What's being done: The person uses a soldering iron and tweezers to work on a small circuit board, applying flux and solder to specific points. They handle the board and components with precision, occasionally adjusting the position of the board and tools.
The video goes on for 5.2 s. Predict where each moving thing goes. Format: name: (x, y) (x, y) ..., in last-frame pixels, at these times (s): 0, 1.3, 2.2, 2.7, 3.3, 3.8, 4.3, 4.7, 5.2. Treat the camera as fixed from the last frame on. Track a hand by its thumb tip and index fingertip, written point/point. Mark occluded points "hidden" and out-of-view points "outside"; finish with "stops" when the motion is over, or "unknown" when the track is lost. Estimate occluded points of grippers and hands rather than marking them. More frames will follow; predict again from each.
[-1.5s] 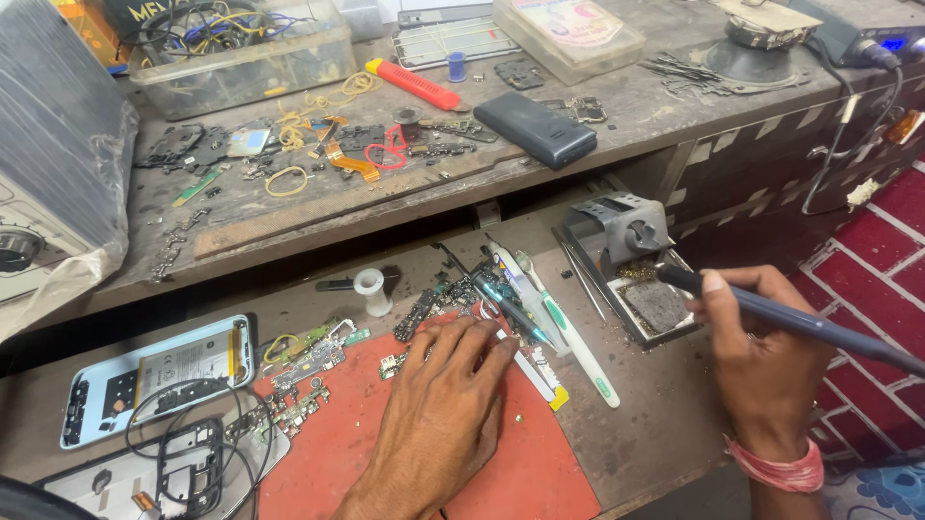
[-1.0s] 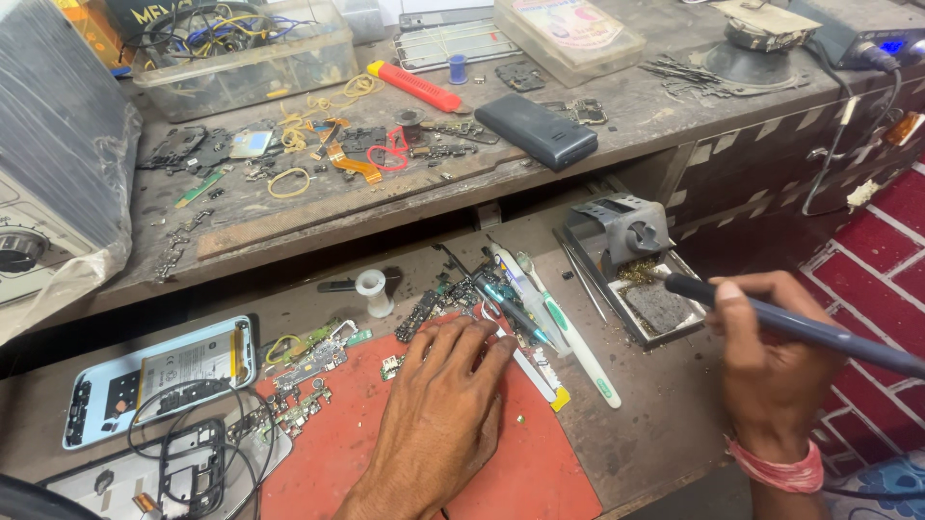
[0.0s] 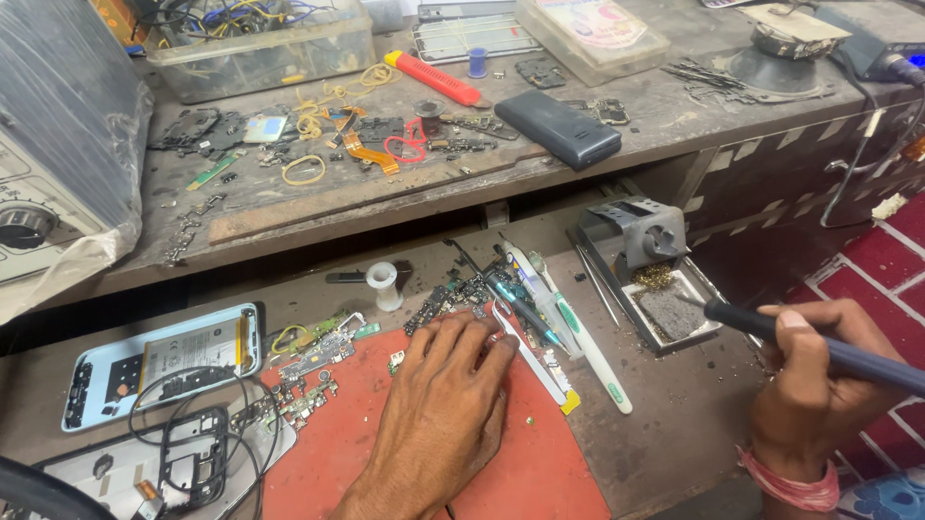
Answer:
blue-gray soldering iron: (830, 351) (817, 340) (809, 318) (793, 320) (801, 331) (838, 330) (804, 324) (705, 337) (642, 360)
left hand: (496, 387)/(504, 347) (498, 393)/(505, 350) (497, 397)/(504, 352) (495, 395)/(502, 351) (482, 386)/(493, 326) (483, 393)/(489, 341) (449, 364)/(459, 311) (390, 354)/(387, 325) (412, 377)/(426, 339)
right hand: (795, 316)/(770, 323) (779, 310)/(756, 314) (766, 264)/(753, 283) (739, 283)/(729, 285) (755, 284)/(737, 280) (826, 299)/(777, 312) (788, 290)/(741, 307) (680, 303)/(633, 301) (586, 338)/(564, 332)

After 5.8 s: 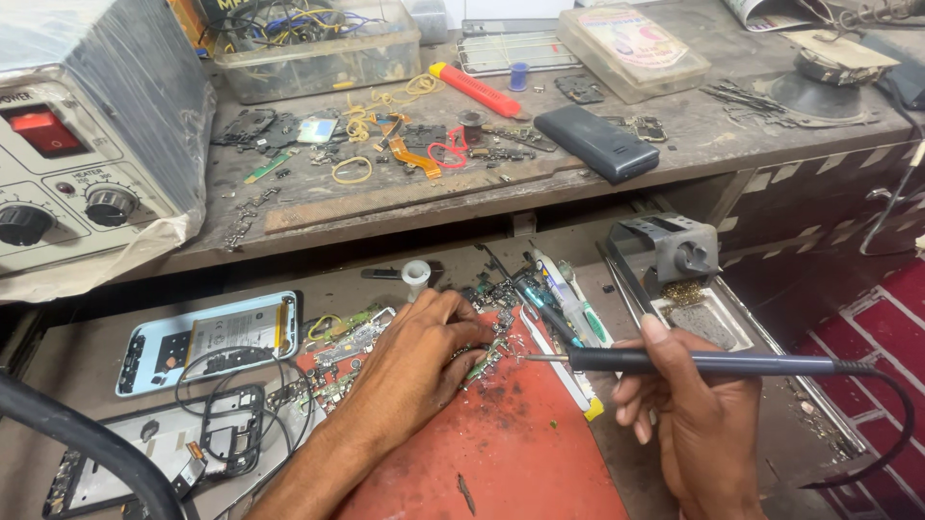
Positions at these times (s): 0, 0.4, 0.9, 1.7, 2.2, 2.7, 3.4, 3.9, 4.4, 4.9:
blue-gray soldering iron: (691, 363) (689, 354) (705, 348) (655, 364) (640, 374) (633, 378) stops
small green circuit board: (487, 355) (485, 354) (482, 363) (470, 373) (468, 374) (462, 377) stops
left hand: (478, 360)/(487, 337) (476, 360)/(483, 340) (479, 356)/(480, 341) (464, 374)/(478, 351) (471, 372)/(479, 352) (460, 369)/(479, 353) stops
right hand: (659, 331)/(623, 351) (670, 322)/(630, 352) (684, 317)/(641, 340) (594, 350)/(582, 350) (579, 363)/(574, 361) (573, 372)/(570, 365) (569, 378)/(566, 369) stops

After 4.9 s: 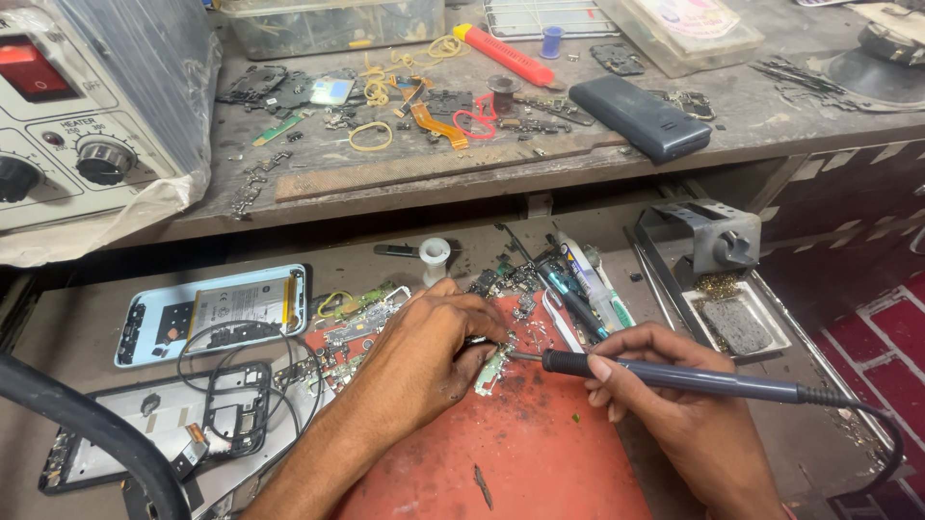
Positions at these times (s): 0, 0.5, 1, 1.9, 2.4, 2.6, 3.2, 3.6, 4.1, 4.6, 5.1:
blue-gray soldering iron: (663, 376) (663, 376) (664, 378) (717, 364) (759, 355) (776, 356) (783, 354) (779, 352) (758, 359) (754, 367) (736, 368)
flux syringe with blue label: (591, 285) (591, 285) (591, 285) (591, 285) (591, 285) (602, 289) (604, 294) (636, 329) (669, 367) (679, 356) (663, 358)
left hand: (483, 354)/(504, 338) (482, 355)/(505, 336) (482, 354)/(505, 336) (495, 349)/(508, 333) (627, 395)/(620, 305) (653, 393)/(635, 312) (639, 363)/(633, 315) (674, 410)/(660, 350) (711, 477)/(707, 365) (728, 494)/(681, 331) (741, 475)/(675, 340)
right hand: (596, 367)/(592, 357) (598, 369)/(594, 359) (597, 370)/(594, 357) (659, 329)/(654, 321) (721, 313)/(713, 295) (739, 311)/(727, 296) (750, 310)/(736, 295) (763, 308)/(726, 281) (736, 315)/(700, 282) (730, 331)/(696, 287) (700, 333)/(683, 287)

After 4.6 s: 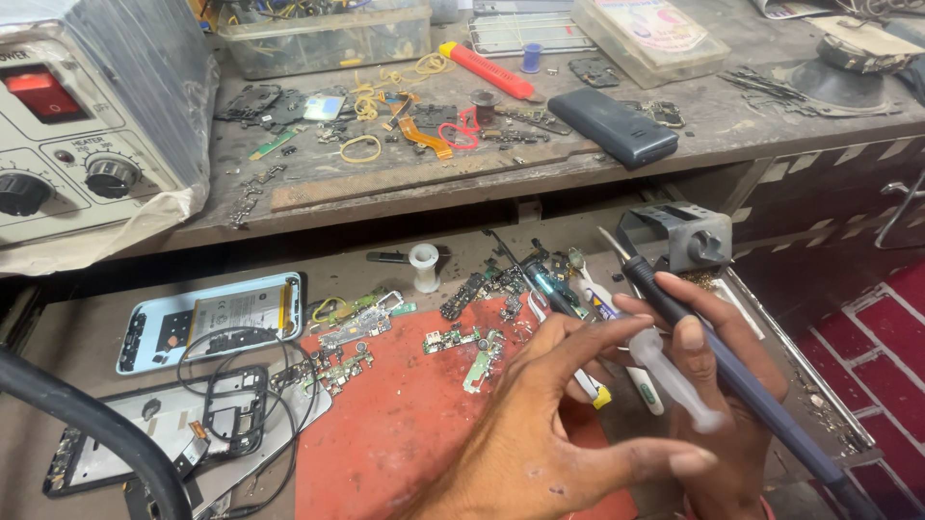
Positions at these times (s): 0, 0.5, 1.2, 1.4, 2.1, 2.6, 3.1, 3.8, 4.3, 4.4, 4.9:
blue-gray soldering iron: (714, 354) (699, 356) (704, 367) (683, 367) (657, 388) (647, 389) (644, 392) stops
flux syringe with blue label: (646, 347) (632, 350) (473, 297) (435, 298) (389, 309) (388, 319) (395, 325) (404, 328) stops
left hand: (687, 470)/(646, 322) (699, 452)/(643, 332) (434, 309)/(487, 278) (365, 278)/(450, 280) (291, 270)/(395, 294) (293, 275)/(390, 309) (314, 284)/(399, 314) (325, 289)/(403, 316) stops
right hand: (690, 321)/(661, 282) (664, 324)/(650, 283) (666, 325)/(644, 299) (639, 330)/(625, 308) (588, 367)/(587, 353) (576, 372)/(579, 360) (574, 374)/(577, 361) (570, 377)/(573, 361) stops

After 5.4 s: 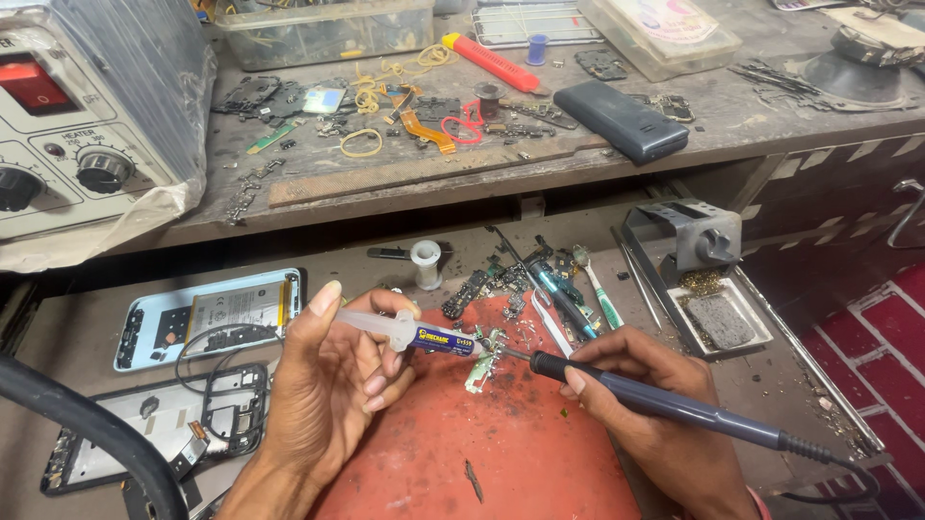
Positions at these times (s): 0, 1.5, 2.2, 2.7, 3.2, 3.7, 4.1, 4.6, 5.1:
blue-gray soldering iron: (646, 399) (744, 374) (714, 375) (657, 404) (659, 415) (666, 406) (648, 416) (641, 413) (636, 413)
flux syringe with blue label: (405, 331) (631, 332) (604, 329) stops
left hand: (322, 292)/(403, 317) (666, 451)/(639, 376) (561, 375)/(556, 325) (471, 357)/(476, 329) (477, 358)/(481, 332) (477, 351)/(483, 334) (480, 353)/(483, 336) stops
right hand: (574, 379)/(577, 363) (712, 327)/(712, 301) (672, 331)/(667, 310) (587, 377)/(587, 355) (604, 382)/(595, 363) (597, 375)/(599, 363) (584, 391)/(587, 375) (580, 390)/(581, 373) (574, 388)/(576, 371)

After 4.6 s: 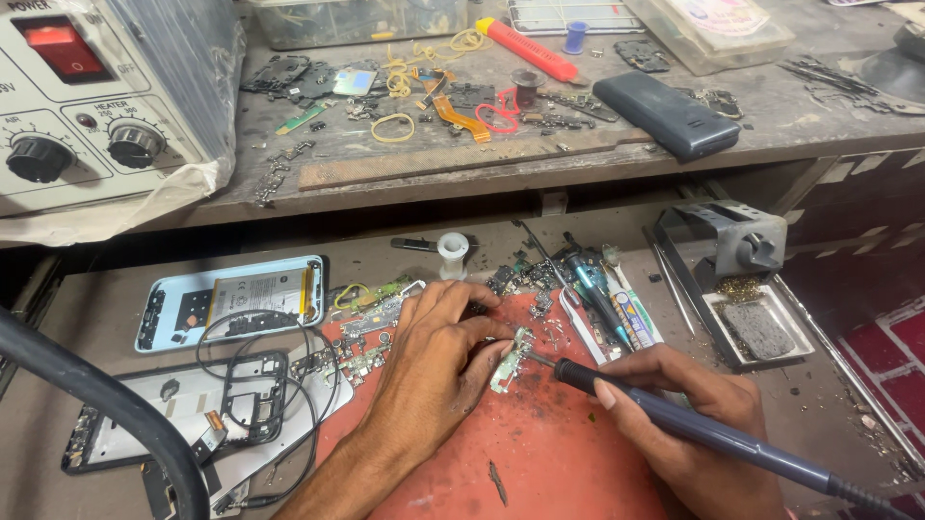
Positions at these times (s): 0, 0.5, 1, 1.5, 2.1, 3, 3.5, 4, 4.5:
blue-gray soldering iron: (676, 420) (671, 420) (697, 416) (682, 415) (676, 415) stops
right hand: (612, 393)/(613, 375) (606, 391)/(607, 373) (632, 379)/(630, 367) (614, 379)/(608, 374) (605, 377)/(604, 378) stops

